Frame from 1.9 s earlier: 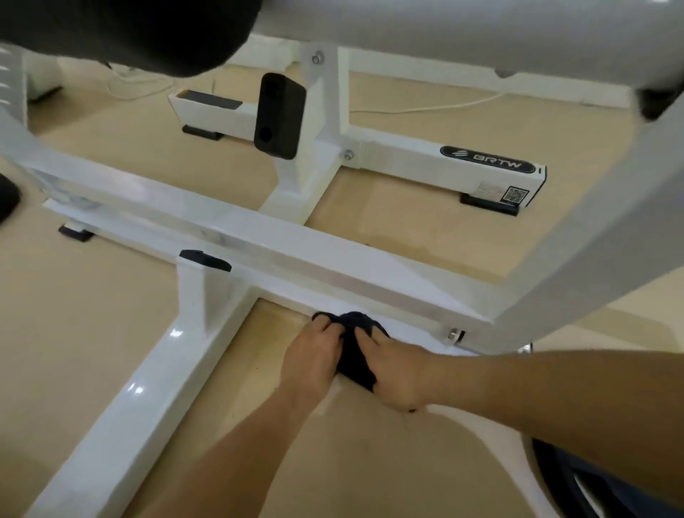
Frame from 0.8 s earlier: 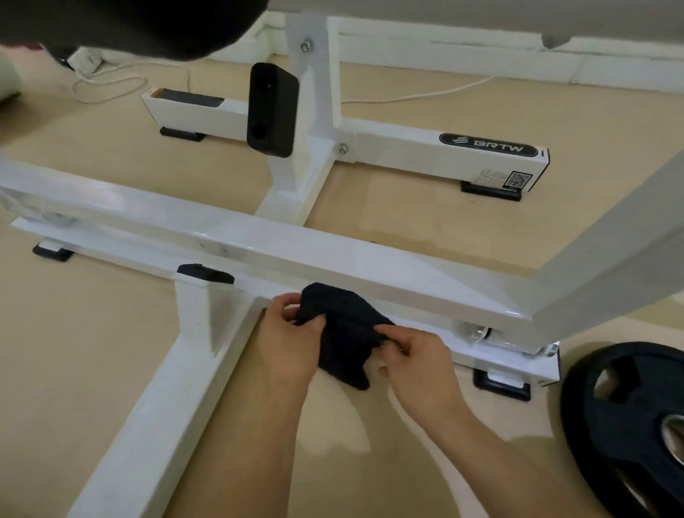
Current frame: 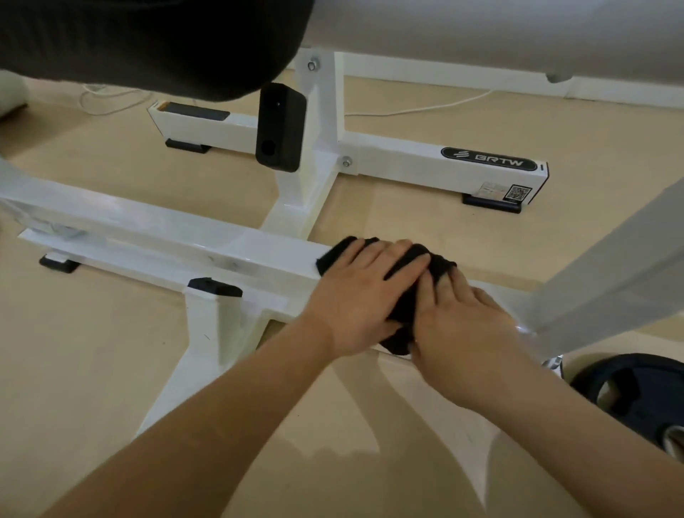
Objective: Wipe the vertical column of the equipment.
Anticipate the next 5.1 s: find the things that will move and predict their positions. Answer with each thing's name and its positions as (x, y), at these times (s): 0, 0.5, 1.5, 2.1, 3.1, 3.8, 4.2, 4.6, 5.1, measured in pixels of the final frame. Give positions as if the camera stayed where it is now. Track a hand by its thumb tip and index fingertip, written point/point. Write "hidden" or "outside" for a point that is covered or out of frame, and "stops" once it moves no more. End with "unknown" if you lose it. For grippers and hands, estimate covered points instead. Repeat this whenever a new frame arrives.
black cleaning cloth: (398, 286) (391, 278) outside hidden hidden hidden outside outside hidden
left hand: (392, 318)/(414, 253) (392, 296)/(379, 262) outside unknown
right hand: (402, 329)/(416, 260) (403, 325)/(410, 270) outside unknown

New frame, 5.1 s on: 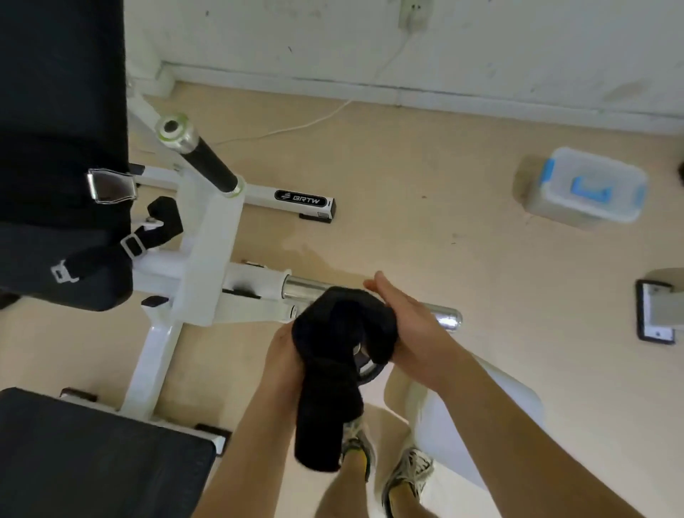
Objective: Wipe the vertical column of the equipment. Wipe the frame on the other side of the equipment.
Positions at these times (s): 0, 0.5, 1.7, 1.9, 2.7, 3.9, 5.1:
black cleaning cloth: (333, 358) (332, 256) (462, 37) (421, 43) (236, 179) (246, 258) (200, 255)
left hand: (315, 324)/(336, 326) (270, 238)/(299, 253) (406, 91)/(377, 56) (353, 93)/(359, 67) (249, 180)/(214, 176) (273, 263)/(249, 267) (199, 259)/(164, 273)
right hand: (368, 276)/(353, 292) (369, 207)/(349, 213) outside outside (243, 168)/(199, 172) (235, 263)/(193, 253) (204, 233)/(174, 223)

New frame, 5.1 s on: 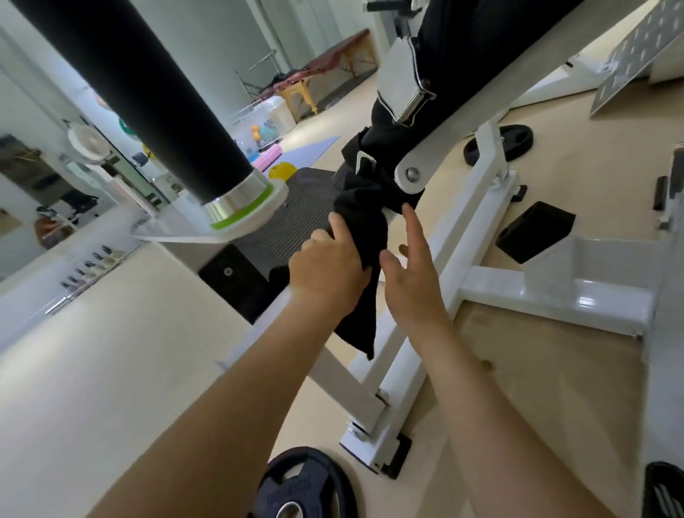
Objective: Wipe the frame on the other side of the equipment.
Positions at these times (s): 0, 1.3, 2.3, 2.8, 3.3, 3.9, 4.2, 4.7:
black cleaning cloth: (358, 251) (330, 362) (384, 387) (400, 394) (466, 403) (386, 375) (388, 353) (401, 314)
left hand: (370, 256)/(329, 209) (339, 398)/(359, 355) (400, 430)/(411, 398) unknown
right hand: (387, 248)/(400, 201) (353, 393)/(355, 348) (405, 465)/(400, 425) (431, 420)/(431, 399) (439, 390)/(435, 380) (385, 359)/(392, 365) (396, 349)/(403, 337) (423, 332)/(421, 297)

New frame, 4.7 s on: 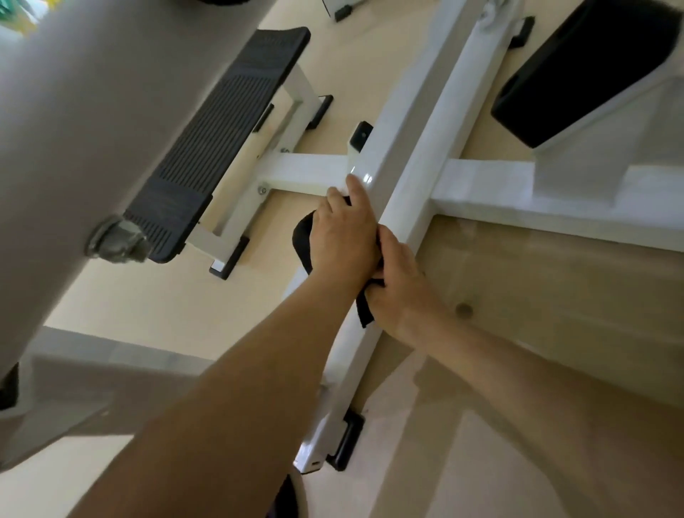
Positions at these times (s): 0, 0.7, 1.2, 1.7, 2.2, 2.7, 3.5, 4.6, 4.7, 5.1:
black cleaning cloth: (337, 256) (370, 213) (369, 229) (349, 258) (310, 340) (354, 391) (393, 224) (412, 200) (416, 192) (423, 170)
left hand: (362, 229)/(342, 184) (380, 222)/(374, 154) (366, 242)/(373, 166) (346, 252)/(326, 206) (328, 378)/(332, 319) (369, 326)/(352, 284) (411, 261)/(394, 219) (439, 233)/(432, 194) (439, 232)/(434, 196) (431, 215)/(421, 173)
right hand: (370, 283)/(366, 226) (384, 222)/(372, 177) (375, 233)/(379, 196) (350, 250)/(355, 251) (347, 351)/(352, 355) (365, 406)/(363, 365) (409, 243)/(412, 220) (422, 185)/(432, 156) (436, 191)/(448, 159) (440, 213)/(434, 176)

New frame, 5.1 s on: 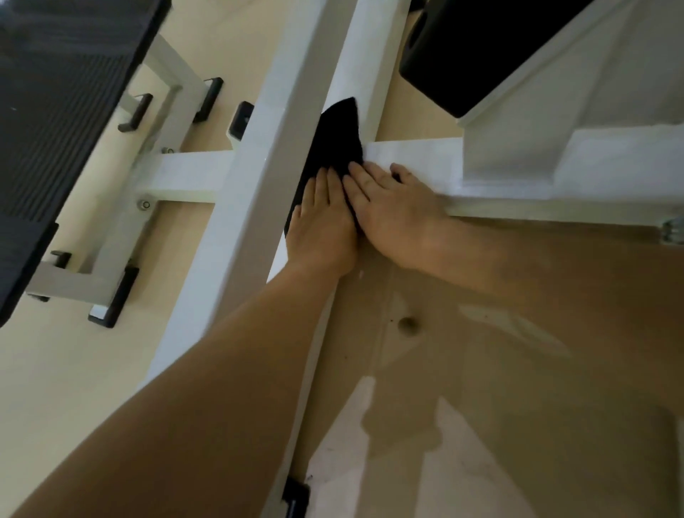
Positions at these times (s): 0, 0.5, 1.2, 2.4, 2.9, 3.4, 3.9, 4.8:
black cleaning cloth: (332, 160) (287, 381) (287, 508) (312, 494) (370, 498) (303, 338) (342, 178) (432, 185)
left hand: (352, 215)/(331, 164) (294, 419)/(258, 365) outside outside/(283, 476) (302, 495)/(304, 454) (296, 362)/(314, 361) (354, 225)/(333, 168) (429, 239)/(445, 159)
right hand: (362, 212)/(347, 167) (290, 386)/(258, 357) outside/(277, 503) (264, 444)/(243, 442) (299, 448)/(291, 454) (287, 363)/(279, 299) (378, 299)/(378, 238) (433, 235)/(427, 242)

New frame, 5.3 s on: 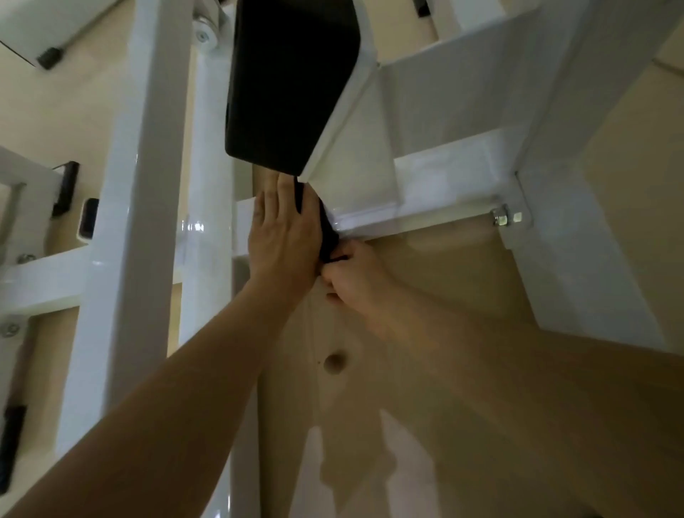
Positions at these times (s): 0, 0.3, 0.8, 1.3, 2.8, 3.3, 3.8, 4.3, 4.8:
black cleaning cloth: (315, 226) (249, 226) (328, 229) (397, 212) (560, 218) (588, 247) (490, 224) (569, 385) outside
left hand: (329, 240)/(306, 184) (270, 261)/(229, 195) (353, 249)/(312, 190) (385, 222)/(369, 219) (522, 206)/(515, 224) (534, 207)/(517, 196) (559, 236)/(517, 188) (656, 428)/(597, 335) (671, 377)/(597, 351)
right hand: (327, 274)/(320, 267) (325, 275)/(313, 260) (345, 237)/(339, 248) (430, 177)/(444, 191) (581, 193)/(573, 172) outside (552, 168)/(553, 188) (634, 349)/(607, 317) outside

